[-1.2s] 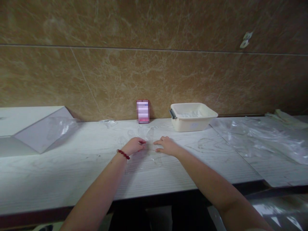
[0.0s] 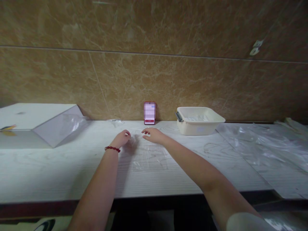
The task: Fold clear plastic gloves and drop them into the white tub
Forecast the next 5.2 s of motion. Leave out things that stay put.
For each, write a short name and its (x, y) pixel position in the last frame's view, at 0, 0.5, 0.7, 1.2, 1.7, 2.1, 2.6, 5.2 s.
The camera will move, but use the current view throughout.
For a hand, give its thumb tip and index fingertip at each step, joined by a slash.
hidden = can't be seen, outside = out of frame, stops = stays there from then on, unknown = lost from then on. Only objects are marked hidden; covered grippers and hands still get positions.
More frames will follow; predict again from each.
left hand: (130, 136)/(130, 136) (135, 142)/(135, 139) (132, 141)/(133, 140) (136, 144)/(138, 140) unknown
right hand: (144, 137)/(142, 133) (141, 138)/(136, 132) (145, 140)/(141, 139) (146, 139)/(143, 139) (148, 141)/(147, 139) (148, 139)/(146, 138) (148, 139)/(147, 139) (161, 176)/(157, 174)

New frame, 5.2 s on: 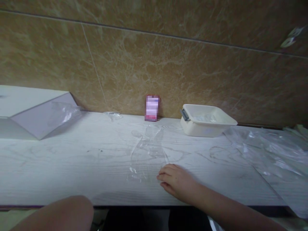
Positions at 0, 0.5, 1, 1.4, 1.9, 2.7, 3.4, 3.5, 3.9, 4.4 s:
clear plastic glove: (148, 154) (150, 157) (152, 163) (158, 166) (154, 166) (153, 166) (154, 157) (155, 153) (154, 146) (154, 144)
right hand: (163, 184)/(157, 180) (169, 181)/(167, 180) (178, 192)/(175, 193) (181, 207)/(172, 176) (176, 184)/(163, 175) (178, 188)/(167, 183) (170, 158)/(167, 161) (169, 153)/(168, 156) (168, 145)/(169, 145) (167, 142)/(167, 140)

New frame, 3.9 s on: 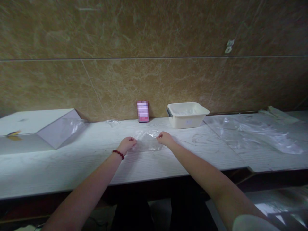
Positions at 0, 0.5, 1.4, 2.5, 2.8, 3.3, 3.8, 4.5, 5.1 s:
clear plastic glove: (147, 141) (147, 140) (148, 141) (147, 141) (148, 140) (152, 139) (152, 138) (150, 138) (154, 139)
left hand: (137, 142)/(136, 143) (138, 138)/(135, 134) (136, 143)/(134, 140) (136, 136)/(135, 133) (139, 136)/(137, 132) (151, 143)/(152, 137) stops
right hand: (157, 138)/(159, 138) (157, 136)/(158, 135) (158, 138)/(161, 135) (159, 136)/(158, 132) (158, 136)/(158, 131) (159, 136)/(158, 131) (159, 135)/(159, 130) (153, 137)/(150, 135) (160, 139)/(159, 134)

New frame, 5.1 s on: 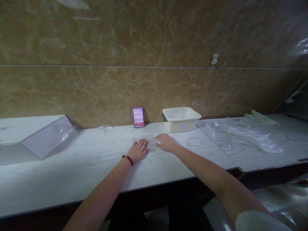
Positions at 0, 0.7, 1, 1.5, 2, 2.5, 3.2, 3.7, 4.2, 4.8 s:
left hand: (147, 149)/(147, 141) (142, 147)/(147, 141) (141, 151)/(148, 144) (142, 151)/(148, 144) (141, 151)/(148, 144) (143, 152)/(148, 145) (150, 157)/(152, 146) (150, 155)/(154, 151) (150, 156)/(155, 150) (136, 140)/(135, 136)
right hand: (156, 144)/(155, 139) (157, 132)/(154, 129) (158, 140)/(155, 135) (152, 137)/(154, 139) (151, 138)/(153, 136) (152, 138)/(154, 139) (156, 135)/(157, 133) (152, 139)/(152, 133) (155, 141)/(153, 137) (157, 155)/(155, 151)

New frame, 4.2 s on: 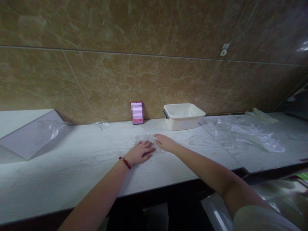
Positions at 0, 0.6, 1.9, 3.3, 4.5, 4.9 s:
clear plastic glove: (148, 142) (147, 143) (145, 140) (147, 135) stops
left hand: (151, 156)/(156, 150) (136, 139)/(134, 134) (140, 138)/(142, 132) (141, 135)/(142, 131) (143, 137)/(142, 130) (143, 138)/(143, 130)
right hand: (157, 140)/(154, 136) (159, 156)/(156, 151) (152, 135)/(152, 136) (157, 131)/(157, 127) (152, 139)/(152, 134) (154, 137)/(153, 135)

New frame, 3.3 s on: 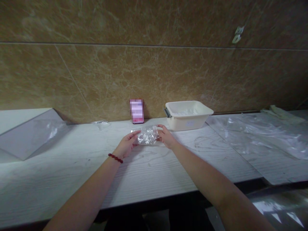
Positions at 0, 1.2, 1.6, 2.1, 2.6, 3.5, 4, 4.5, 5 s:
clear plastic glove: (146, 136) (146, 135) (147, 135) (147, 136) (149, 137) (157, 112) (181, 111) (175, 114) (178, 114)
left hand: (139, 136)/(140, 131) (140, 139)/(140, 130) (141, 139)/(141, 130) (141, 139)/(141, 130) (143, 141)/(142, 129) (140, 137)/(135, 124) (135, 133)/(133, 125) (107, 127)/(105, 123) (105, 121)/(104, 122)
right hand: (157, 131)/(157, 126) (152, 140)/(152, 135) (153, 138)/(152, 135) (161, 126)/(158, 129) (158, 128)/(157, 133) (166, 109)/(168, 109) (177, 114)/(179, 113) (174, 120)/(171, 117) (177, 119)/(174, 116)

